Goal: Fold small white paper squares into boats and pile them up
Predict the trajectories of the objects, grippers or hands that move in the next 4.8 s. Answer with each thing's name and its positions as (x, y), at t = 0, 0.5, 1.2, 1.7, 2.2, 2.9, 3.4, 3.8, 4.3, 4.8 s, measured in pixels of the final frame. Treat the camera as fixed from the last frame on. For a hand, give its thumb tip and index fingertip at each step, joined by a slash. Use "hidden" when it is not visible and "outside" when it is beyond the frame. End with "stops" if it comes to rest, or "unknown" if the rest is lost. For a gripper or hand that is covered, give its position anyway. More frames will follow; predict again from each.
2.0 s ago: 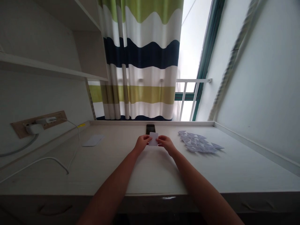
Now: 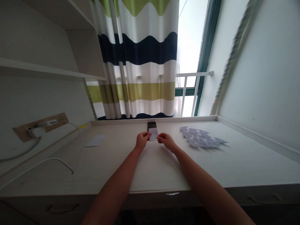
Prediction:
small white paper square: (153, 134) (155, 136) (157, 138) (156, 138) (156, 136) (155, 136) (155, 137) (154, 140) stops
left hand: (152, 133)/(152, 134) (155, 135)/(153, 136) (156, 137)/(155, 138) (155, 136)/(154, 137) (154, 135)/(154, 135) (152, 135)/(154, 133) (154, 136)/(154, 135) (156, 138)/(155, 139) stops
right hand: (156, 137)/(158, 138) (158, 134)/(159, 135) (160, 133)/(160, 133) (159, 134)/(159, 134) (158, 135)/(159, 135) (159, 135)/(158, 134) (158, 136)/(157, 135) (156, 138)/(156, 136) stops

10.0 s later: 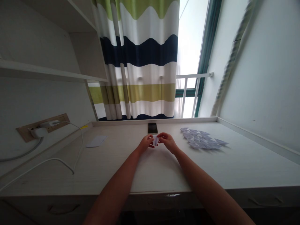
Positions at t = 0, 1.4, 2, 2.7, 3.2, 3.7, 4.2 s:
right hand: (158, 138)/(157, 138) (157, 140)/(154, 140) (154, 142)/(151, 141) (157, 137)/(156, 136) (157, 138)/(157, 140) stops

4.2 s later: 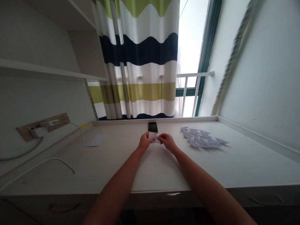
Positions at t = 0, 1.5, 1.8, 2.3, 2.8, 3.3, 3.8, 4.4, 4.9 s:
small white paper square: (154, 137) (158, 140) (158, 141) (158, 142) (157, 143) (157, 144) (157, 143) (159, 142) (159, 141)
left hand: (156, 138)/(154, 135) (157, 137)/(156, 136) (158, 137)/(157, 138) (159, 138)/(157, 137) (159, 139)/(157, 142) (160, 140)/(158, 143) (160, 140)/(159, 143) stops

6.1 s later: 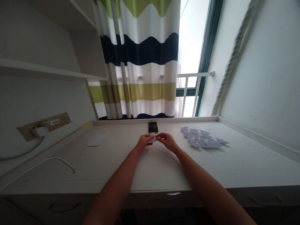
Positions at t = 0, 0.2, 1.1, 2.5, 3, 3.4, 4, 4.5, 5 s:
right hand: (156, 138)/(155, 138) (157, 137)/(157, 138) (157, 136)/(159, 134) (159, 136)/(158, 133) (159, 135)/(158, 134) (158, 137)/(157, 136) (159, 134)/(159, 135) (160, 133)/(160, 135) (158, 136)/(159, 133)

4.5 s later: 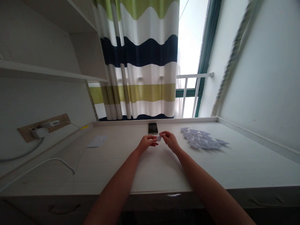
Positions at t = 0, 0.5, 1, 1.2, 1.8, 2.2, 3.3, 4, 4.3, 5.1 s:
left hand: (158, 139)/(158, 138) (159, 140)/(158, 139) (158, 140)/(157, 138) (158, 139)/(156, 135) (160, 141)/(159, 136) (158, 139)/(158, 136) (158, 136)/(157, 135) (156, 137)/(154, 135) (155, 136)/(152, 134) (158, 137)/(157, 136)
right hand: (160, 134)/(159, 135) (157, 137)/(159, 134) (157, 138)/(156, 133) (158, 137)/(156, 134) (158, 139)/(157, 137) (159, 139)/(157, 137) (161, 139)/(160, 138) (158, 138)/(157, 139) stops

